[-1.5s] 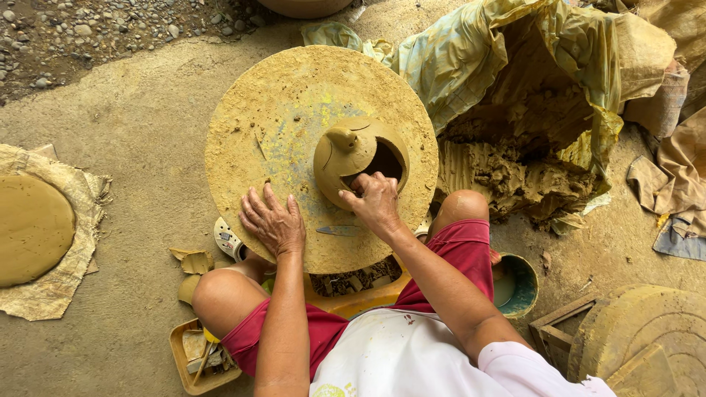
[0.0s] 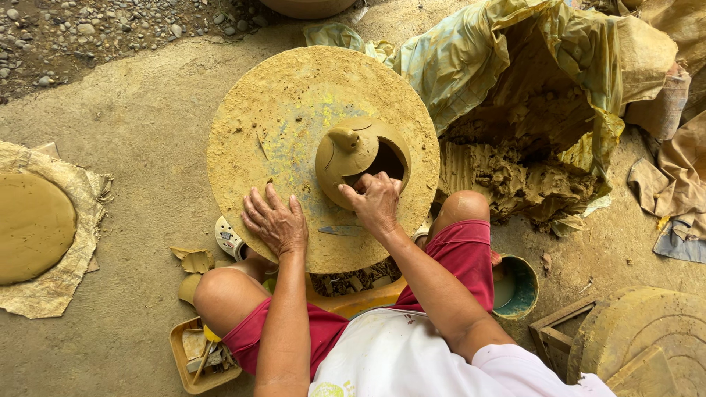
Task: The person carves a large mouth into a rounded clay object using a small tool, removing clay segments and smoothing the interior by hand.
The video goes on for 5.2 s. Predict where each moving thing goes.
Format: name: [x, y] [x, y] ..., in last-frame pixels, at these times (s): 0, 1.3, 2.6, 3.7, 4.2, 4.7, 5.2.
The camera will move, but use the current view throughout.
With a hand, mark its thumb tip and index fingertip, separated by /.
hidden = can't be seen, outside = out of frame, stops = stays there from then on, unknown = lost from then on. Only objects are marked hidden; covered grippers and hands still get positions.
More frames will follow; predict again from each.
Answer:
rounded clay pot with a face: [362, 163] [362, 163] [362, 163] [362, 163] [362, 163] [378, 155] [374, 141]
left hand: [293, 198]/[267, 185] [293, 199]/[267, 186] [292, 200]/[267, 187] [296, 201]/[271, 187] [291, 203]/[287, 205] [295, 206]/[288, 200] [274, 180]/[252, 177]
right hand: [341, 189]/[359, 195] [361, 206]/[363, 185] [361, 207]/[357, 191] [354, 214]/[367, 190] [384, 206]/[388, 203] [363, 223]/[389, 187] [357, 210]/[376, 178]

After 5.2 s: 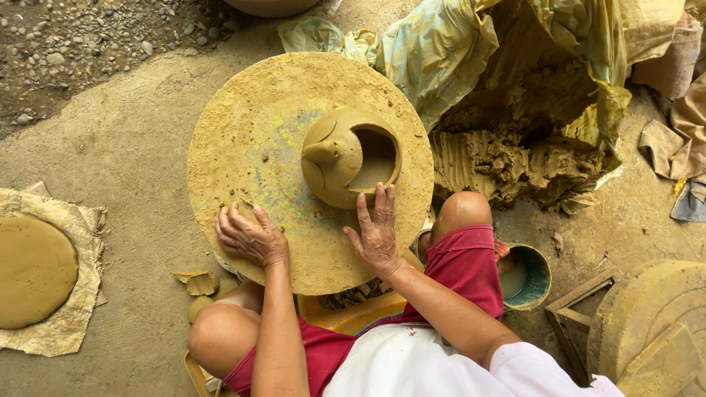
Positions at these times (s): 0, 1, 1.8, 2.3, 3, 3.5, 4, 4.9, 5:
left hand: [256, 204]/[234, 203] [281, 209]/[250, 207] [285, 211]/[253, 209] [285, 211]/[251, 208] [284, 212]/[249, 207] stops
right hand: [345, 226]/[360, 194] [354, 215]/[380, 181] [358, 203]/[361, 176] [369, 194]/[367, 174] [359, 212]/[363, 184] [349, 216]/[357, 187] [357, 209]/[385, 176] [372, 185]/[407, 162] [360, 188]/[407, 161]

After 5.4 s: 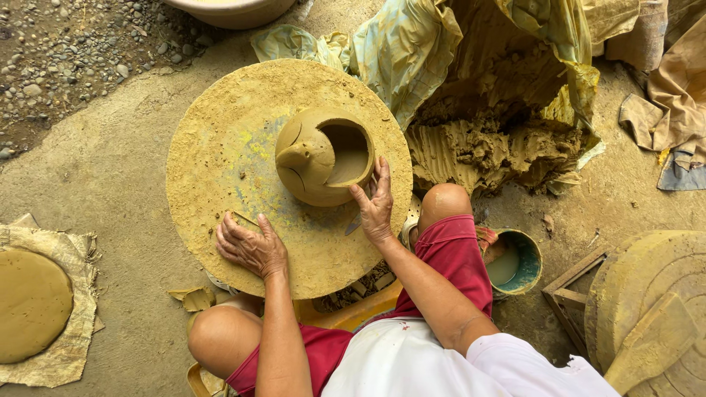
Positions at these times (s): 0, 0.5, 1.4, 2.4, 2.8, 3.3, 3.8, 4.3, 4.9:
rounded clay pot with a face: [324, 157] [324, 157] [324, 157] [333, 172] [336, 175] [330, 181] stops
small metal carving blade: [353, 225] [353, 225] [353, 225] [353, 225] [353, 225] [320, 255] [323, 263] [346, 234] [329, 246]
left hand: [262, 214]/[225, 212] [310, 234]/[280, 228] [320, 232]/[288, 222] [273, 235]/[244, 227] [322, 244]/[294, 232] [316, 249]/[310, 240] [334, 262]/[332, 255] [288, 249]/[291, 248] [348, 264]/[344, 253]
right hand: [351, 184]/[385, 155] [345, 191]/[380, 157] [366, 186]/[392, 155] [372, 195]/[391, 167] [372, 203]/[385, 164] [369, 229]/[364, 226] [352, 268]/[341, 250] [378, 247]/[371, 236] [361, 269]/[357, 262]

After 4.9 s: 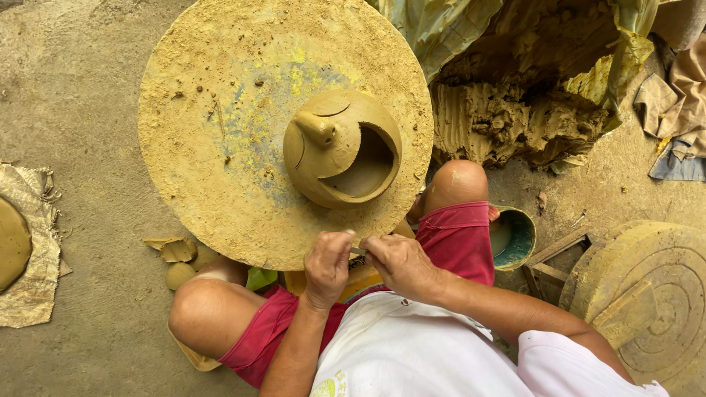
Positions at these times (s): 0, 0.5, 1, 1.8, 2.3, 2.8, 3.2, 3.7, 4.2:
rounded clay pot with a face: [342, 149] [342, 149] [343, 143] [348, 135] stops
small metal carving blade: [359, 249] [367, 207] [373, 193] [376, 177] [381, 175] [369, 169] [356, 160] [402, 264] [385, 192]
left hand: [350, 244]/[347, 233] [336, 218]/[297, 197] [336, 220]/[306, 197] [353, 223]/[324, 193] [353, 220]/[324, 189] [358, 221]/[326, 188] [358, 221]/[327, 191] [370, 257]/[365, 250] [326, 221]/[319, 211]
right hand: [368, 255]/[365, 247] [386, 211]/[374, 200] [394, 203]/[385, 195] [398, 188]/[390, 186] [400, 186]/[397, 183] [389, 186]/[386, 182] [384, 179]/[378, 177] [406, 262]/[393, 255] [398, 193]/[390, 173]

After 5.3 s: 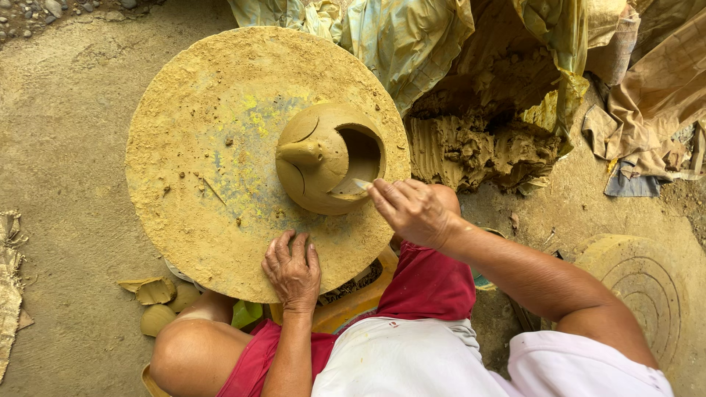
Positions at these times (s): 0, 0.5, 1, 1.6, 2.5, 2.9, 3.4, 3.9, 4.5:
rounded clay pot with a face: [330, 159] [330, 159] [330, 159] [330, 159] [325, 140] [314, 132] [306, 126] [312, 129] [327, 159]
small metal carving blade: [365, 185] [371, 191] [362, 274] [380, 206] [348, 179] [345, 169] [341, 160] [379, 140] [408, 245]
left hand: [312, 247]/[305, 236] [310, 246]/[305, 238] [362, 271]/[356, 263] [327, 251]/[322, 259] [310, 246]/[309, 237] [319, 245]/[321, 236] [329, 242]/[328, 233] [318, 243]/[314, 235] [351, 232]/[317, 199]
right hand: [382, 197]/[370, 185] [385, 204]/[377, 190] [370, 277]/[368, 269] [400, 208]/[394, 201] [356, 181]/[352, 190] [354, 172]/[349, 182] [347, 160]/[348, 170] [387, 146]/[379, 153] [415, 256]/[407, 260]

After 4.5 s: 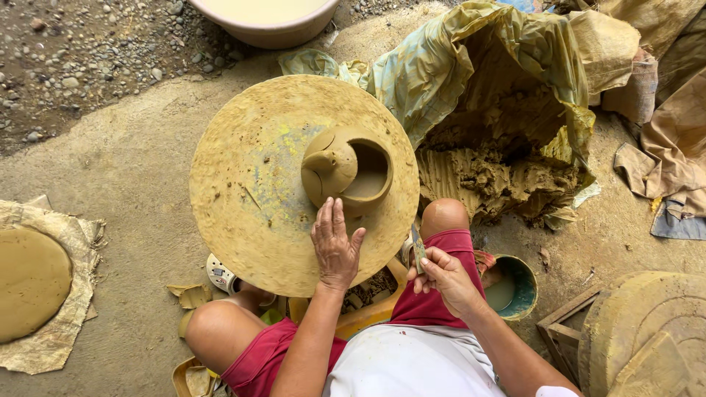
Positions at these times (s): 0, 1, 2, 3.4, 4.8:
rounded clay pot with a face: [346, 171] [324, 202] [319, 206] stops
small metal carving blade: [418, 249] [411, 221] [425, 224] [249, 249] [250, 246]
left hand: [364, 230]/[336, 202] [284, 248]/[272, 239] [369, 252]/[347, 225] [250, 257]/[260, 259] [253, 256]/[262, 258]
right hand: [425, 259]/[418, 264] [415, 229]/[404, 226] [426, 233]/[421, 228] [303, 214]/[309, 186] [307, 216]/[318, 183]

